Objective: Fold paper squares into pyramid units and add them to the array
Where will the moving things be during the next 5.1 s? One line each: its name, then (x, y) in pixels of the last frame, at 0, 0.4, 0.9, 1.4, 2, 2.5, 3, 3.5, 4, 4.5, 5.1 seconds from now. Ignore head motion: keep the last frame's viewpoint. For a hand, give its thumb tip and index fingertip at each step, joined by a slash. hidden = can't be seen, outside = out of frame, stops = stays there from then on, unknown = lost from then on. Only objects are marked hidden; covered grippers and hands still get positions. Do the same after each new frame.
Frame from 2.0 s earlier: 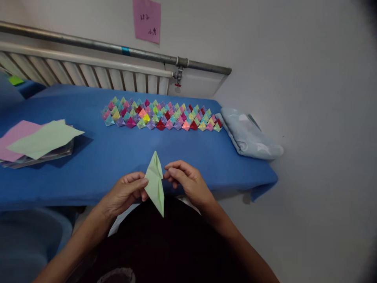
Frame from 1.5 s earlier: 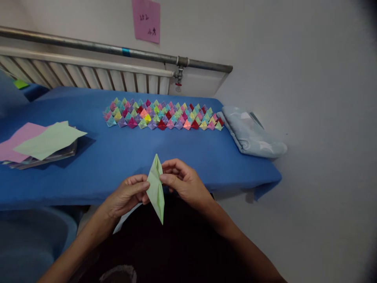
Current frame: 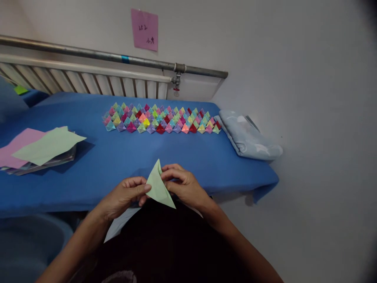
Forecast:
light green folded origami paper: (158, 187) (160, 188) (159, 187) (155, 190) (156, 189) (154, 188) (158, 189) (158, 184) (156, 159) (158, 144) (159, 145)
left hand: (152, 186)/(148, 193) (156, 185)/(151, 191) (152, 174)/(153, 184) (154, 174)/(154, 182) (154, 176)/(154, 179) (151, 179)/(152, 177) (154, 180)/(153, 182) (157, 183)/(150, 191) (152, 157)/(150, 159) (153, 143)/(153, 142) (154, 145)/(159, 148)
right hand: (163, 184)/(158, 183) (161, 186)/(159, 187) (163, 183)/(157, 190) (162, 187)/(154, 194) (162, 188)/(151, 192) (170, 179)/(164, 181) (160, 180)/(161, 175) (164, 174)/(166, 171) (161, 154)/(162, 152) (162, 142)/(161, 143) (165, 144)/(161, 146)

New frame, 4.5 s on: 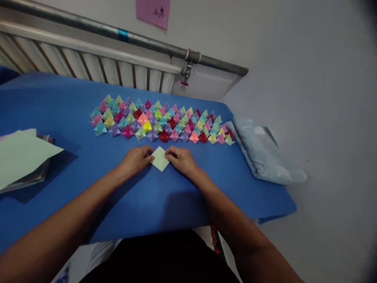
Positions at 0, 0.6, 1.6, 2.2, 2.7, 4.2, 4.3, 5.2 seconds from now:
left hand: (154, 158)/(155, 156) (155, 161)/(162, 162) (158, 162)/(157, 159) (154, 155)/(151, 159) (153, 154)/(158, 152) (155, 159)/(155, 160) (155, 157)/(154, 159) (155, 155)/(152, 155)

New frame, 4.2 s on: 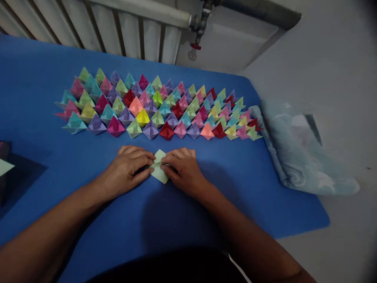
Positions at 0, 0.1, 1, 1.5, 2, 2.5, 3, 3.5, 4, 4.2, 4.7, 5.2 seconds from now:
light green folded origami paper: (160, 167) (160, 166) (159, 166) (159, 167) (159, 166) (160, 166) (160, 163) (161, 170) (163, 156) (162, 160) (165, 168) (163, 168)
left hand: (154, 169)/(154, 167) (153, 166)/(153, 167) (154, 160)/(150, 160) (151, 161)/(158, 161) (147, 167)/(151, 167) (154, 158)/(164, 153) (160, 168)/(152, 162) (159, 173)/(157, 165) (162, 161)/(155, 152) (166, 167)/(160, 154) (161, 165)/(150, 169) (158, 168)/(156, 168)
right hand: (161, 165)/(159, 165) (160, 165)/(159, 164) (160, 163)/(159, 161) (160, 162)/(156, 155) (159, 162)/(156, 154) (163, 165)/(166, 150) (165, 162)/(169, 147) (159, 173)/(162, 155) (166, 160)/(169, 152) (165, 162)/(169, 152) (164, 167)/(166, 157) (162, 169)/(162, 169)

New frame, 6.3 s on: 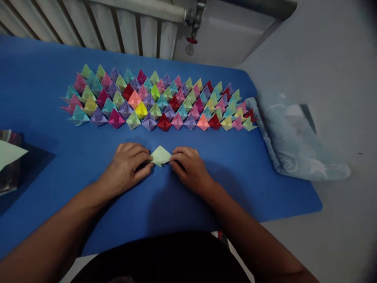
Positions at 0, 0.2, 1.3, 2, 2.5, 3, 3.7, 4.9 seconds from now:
light green folded origami paper: (161, 156) (161, 155) (163, 155) (162, 155) (165, 155) (166, 155) (165, 152) (153, 146)
left hand: (153, 162)/(152, 161) (154, 157)/(151, 159) (156, 158)/(162, 156) (153, 162)/(162, 160) (159, 162)/(160, 161) (162, 159)/(161, 158) (159, 151)/(158, 152) (158, 145)/(155, 140)
right hand: (171, 161)/(168, 161) (170, 157)/(170, 160) (168, 164)/(163, 160) (162, 172)/(158, 161) (180, 167)/(177, 159) (176, 135)/(174, 134) (177, 133)/(175, 133) (165, 142)/(166, 140)

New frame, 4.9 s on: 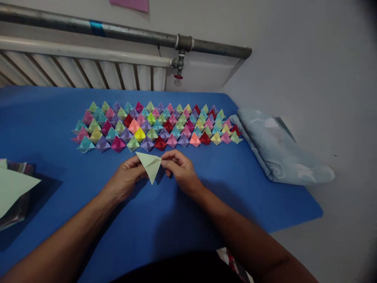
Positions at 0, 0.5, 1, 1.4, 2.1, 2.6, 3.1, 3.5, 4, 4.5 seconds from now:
light green folded origami paper: (151, 166) (150, 168) (150, 169) (152, 166) (155, 169) (155, 168) (153, 170) (155, 173) (156, 174) (160, 168)
left hand: (155, 164)/(152, 161) (157, 168)/(154, 163) (149, 166)/(152, 165) (148, 167)/(149, 162) (149, 170)/(151, 164) (149, 170)/(153, 166) (152, 168)/(148, 163) (153, 171)/(151, 166) (155, 171)/(151, 167) (161, 172)/(157, 174)
right hand: (161, 162)/(162, 159) (159, 164)/(159, 162) (153, 171)/(151, 166) (159, 168)/(153, 161) (165, 167)/(154, 164) (166, 167)/(155, 168) (162, 165)/(162, 166) (158, 166)/(158, 170) (159, 164)/(160, 169) (162, 160)/(161, 164)

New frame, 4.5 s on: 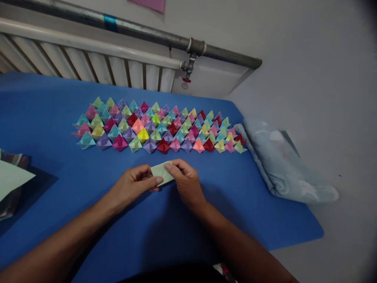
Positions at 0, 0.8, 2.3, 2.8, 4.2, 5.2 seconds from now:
light green folded origami paper: (163, 173) (165, 172) (156, 210) (150, 223) stops
left hand: (163, 177)/(159, 179) (163, 180)/(155, 189) (157, 210)/(145, 213) (145, 220)/(139, 223) (146, 223)/(143, 223) (144, 216)/(146, 209)
right hand: (166, 165)/(164, 169) (170, 161)/(168, 169) (157, 200)/(160, 190) (157, 217)/(155, 219) (161, 222)/(159, 222) (165, 217)/(164, 223)

